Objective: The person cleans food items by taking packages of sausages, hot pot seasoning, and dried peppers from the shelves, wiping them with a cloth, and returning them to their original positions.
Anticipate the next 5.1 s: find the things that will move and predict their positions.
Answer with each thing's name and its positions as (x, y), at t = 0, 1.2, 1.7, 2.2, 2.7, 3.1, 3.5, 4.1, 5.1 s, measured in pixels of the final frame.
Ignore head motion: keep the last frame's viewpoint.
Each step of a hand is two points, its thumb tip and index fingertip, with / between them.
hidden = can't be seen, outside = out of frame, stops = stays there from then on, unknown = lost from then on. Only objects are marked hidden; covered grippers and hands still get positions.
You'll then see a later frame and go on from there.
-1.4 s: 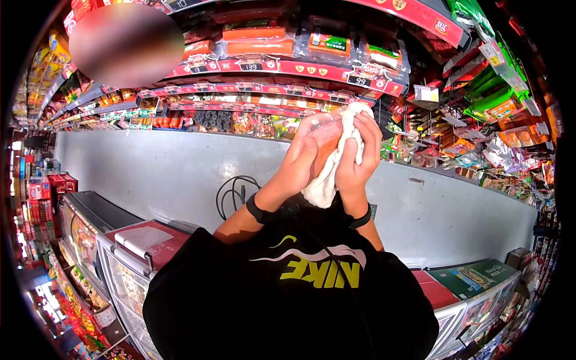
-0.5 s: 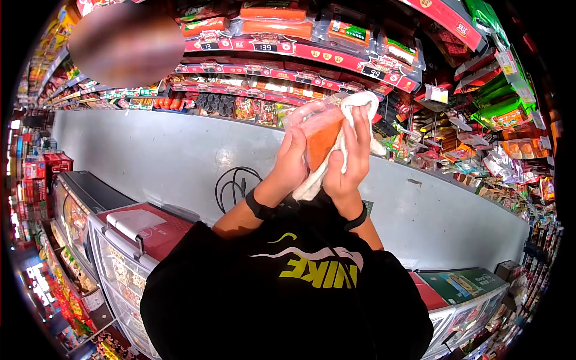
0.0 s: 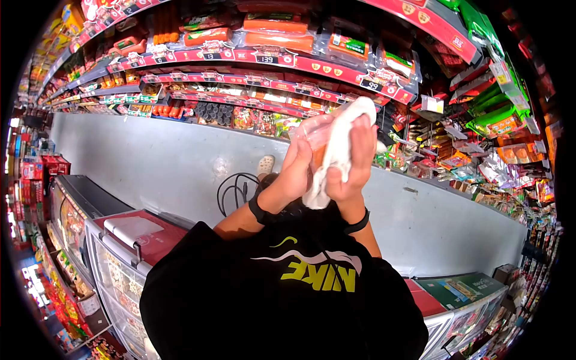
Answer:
white cloth: (340, 146) (322, 119) (314, 123) (310, 165) (342, 121) (347, 139) (350, 129) (324, 117) (355, 132)
vacuum-packed ham block with green label: (318, 142) (293, 105) (276, 109) (309, 106) (325, 133) (318, 111) (322, 118) (309, 112) (330, 126)
left hand: (299, 135)/(326, 115) (263, 115)/(289, 85) (280, 124)/(268, 81) (296, 131)/(281, 86) (321, 154)/(311, 112) (307, 109)/(313, 93) (308, 109)/(327, 96) (284, 100)/(301, 77) (320, 135)/(327, 97)
right hand: (329, 165)/(347, 128) (290, 156)/(305, 122) (309, 130)/(322, 101) (354, 123)/(337, 105) (375, 118)/(366, 109) (381, 131)/(364, 101) (355, 130)/(352, 101) (331, 118)/(335, 95) (370, 117)/(382, 85)

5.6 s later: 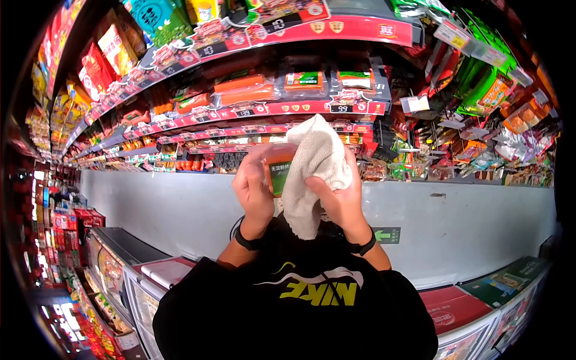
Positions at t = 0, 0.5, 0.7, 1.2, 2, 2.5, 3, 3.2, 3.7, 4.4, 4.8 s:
white cloth: (312, 169) (326, 172) (312, 164) (269, 153) (316, 144) (351, 129) (394, 132) (400, 136) (407, 141) (407, 141) (430, 107)
vacuum-packed ham block with green label: (283, 173) (299, 160) (287, 151) (258, 138) (296, 118) (324, 85) (294, 75) stops
vacuum-packed ham block with green label, marked 9.9: (355, 77) (355, 77) (355, 77) (355, 77) (355, 77) (355, 77) (355, 77) (355, 77) (355, 77) (368, 78) (403, 108)
left hand: (253, 163)/(268, 144) (295, 162)/(281, 133) (275, 150)/(266, 124) (244, 137)/(242, 120) (293, 133)/(278, 96) (302, 92)/(295, 78) (284, 64)/(278, 63) (289, 64)/(269, 56) (359, 83)/(360, 57) (363, 76)/(374, 57) (407, 116)/(399, 88)
right hand: (309, 176)/(326, 138) (329, 158)/(339, 147) (310, 167)/(318, 144) (276, 139)/(284, 142) (322, 117)/(329, 118) (355, 120)/(359, 113) (402, 122)/(404, 118) (410, 124)/(412, 122) (416, 131)/(418, 130) (417, 132)/(419, 129) (418, 121)/(422, 103)

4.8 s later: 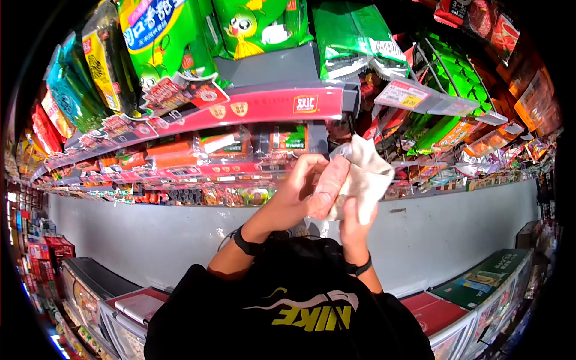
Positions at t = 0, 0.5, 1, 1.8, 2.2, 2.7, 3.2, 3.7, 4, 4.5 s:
white cloth: (365, 176) (346, 179) (351, 196) (358, 193) (333, 205) (286, 254) (259, 305) (258, 330) (247, 348) (277, 323)
vacuum-packed ham block with green label, marked 9.9: (329, 185) (315, 197) (325, 206) (329, 212) (299, 217) (236, 269) (216, 312) (244, 348) (250, 336) (263, 307)
left hand: (332, 198)/(328, 161) (313, 200)/(316, 172) (326, 217)/(324, 187) (327, 238)/(317, 187) (279, 241)/(289, 188) (210, 292)/(202, 229) (225, 351)/(168, 298) (238, 347)/(232, 348) (235, 352)/(243, 352) (244, 335)/(221, 313)
right hand: (347, 198)/(358, 169) (338, 199)/(343, 169) (342, 213)/(352, 182) (323, 219)/(346, 187) (321, 228)/(319, 202) (277, 273)/(281, 240) (250, 311)/(250, 293) (257, 343)/(251, 321) (265, 322)/(244, 303) (279, 311)/(276, 286)

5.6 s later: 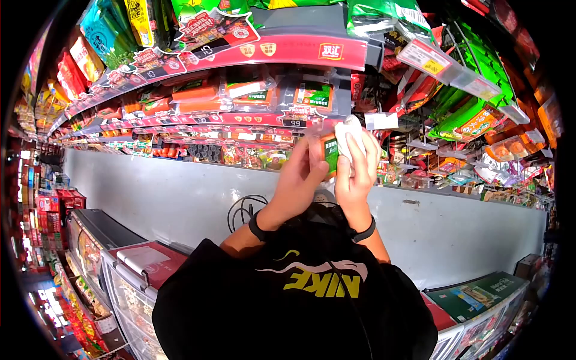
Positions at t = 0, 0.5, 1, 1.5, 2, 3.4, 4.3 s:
white cloth: (351, 144) (340, 89) (298, 94) (329, 99) (369, 152) (364, 237) (408, 256)
vacuum-packed ham block with green label, marked 9.9: (329, 153) (311, 148) (310, 129) (307, 133) (314, 95) (306, 95) (306, 95)
left hand: (323, 158)/(320, 131) (291, 144)/(292, 121) (298, 137)/(298, 117) (297, 130)/(297, 110) (305, 82)/(297, 87) (334, 176)/(338, 158) (392, 267)/(393, 259)
right hand: (336, 156)/(340, 139) (343, 99)/(342, 83) (304, 99)/(305, 91) (323, 97)/(322, 89) (369, 139)/(371, 133) (380, 224)/(383, 219) (389, 280)/(417, 247)

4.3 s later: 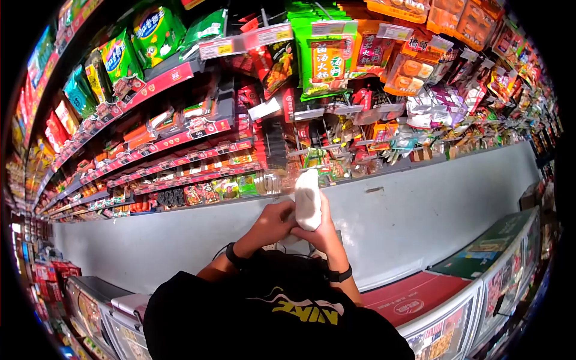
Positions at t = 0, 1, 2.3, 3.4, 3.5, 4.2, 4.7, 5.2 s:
white cloth: (308, 200) (378, 177) (333, 145) (288, 125) (300, 120) (320, 114) (311, 105) (314, 110)
black and red hot pot seasoning pouch: (275, 68) (275, 68) (275, 86) (312, 111) (307, 115) (293, 112) (292, 111) (294, 120)
left hand: (298, 216)/(299, 209) (271, 77)/(251, 64) (255, 86)/(260, 80) (287, 126)/(296, 109) (287, 124)/(296, 111) (274, 117)/(279, 102) (272, 118)/(277, 108) (278, 126)/(284, 112)
right hand: (293, 225)/(312, 187) (385, 171)/(389, 162) (340, 142)/(344, 134) (282, 141)/(287, 114) (302, 124)/(308, 101) (319, 112)/(329, 92) (308, 111)/(318, 85) (321, 110)/(318, 89)

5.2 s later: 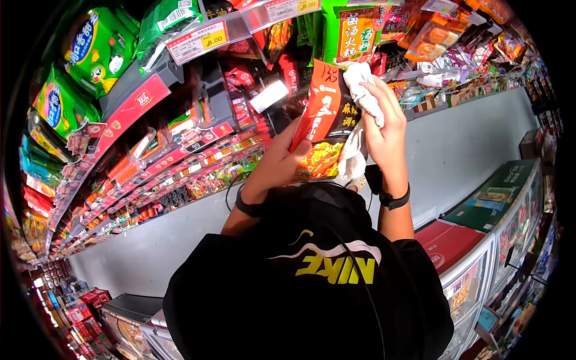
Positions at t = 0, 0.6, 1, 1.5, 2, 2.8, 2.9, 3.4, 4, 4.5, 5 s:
white cloth: (360, 112) (313, 156) (299, 155) (334, 128) (345, 149) (317, 181) (318, 163) (310, 149) (337, 141) (340, 143) (288, 161)
black and red hot pot seasoning pouch: (327, 121) (311, 106) (291, 94) (274, 99) (291, 103) (297, 124) (297, 130) (290, 140) (310, 157) (301, 145) (291, 122)
left hand: (313, 138)/(312, 111) (273, 114)/(291, 105) (256, 109)/(274, 95) (239, 115)/(256, 99) (251, 117)/(269, 102) (281, 141)/(291, 106) (263, 140)/(299, 120) (262, 145)/(289, 127) (296, 172)/(315, 141) (272, 155)/(302, 120) (249, 135)/(283, 122)
right hand: (367, 112)/(363, 83) (324, 167)/(308, 153) (308, 172)/(287, 157) (334, 140)/(335, 109) (342, 136)/(341, 102) (319, 167)/(318, 138) (324, 151)/(328, 121) (309, 128)/(303, 104) (338, 108)/(332, 89) (347, 106)/(340, 92) (286, 169)/(275, 161)

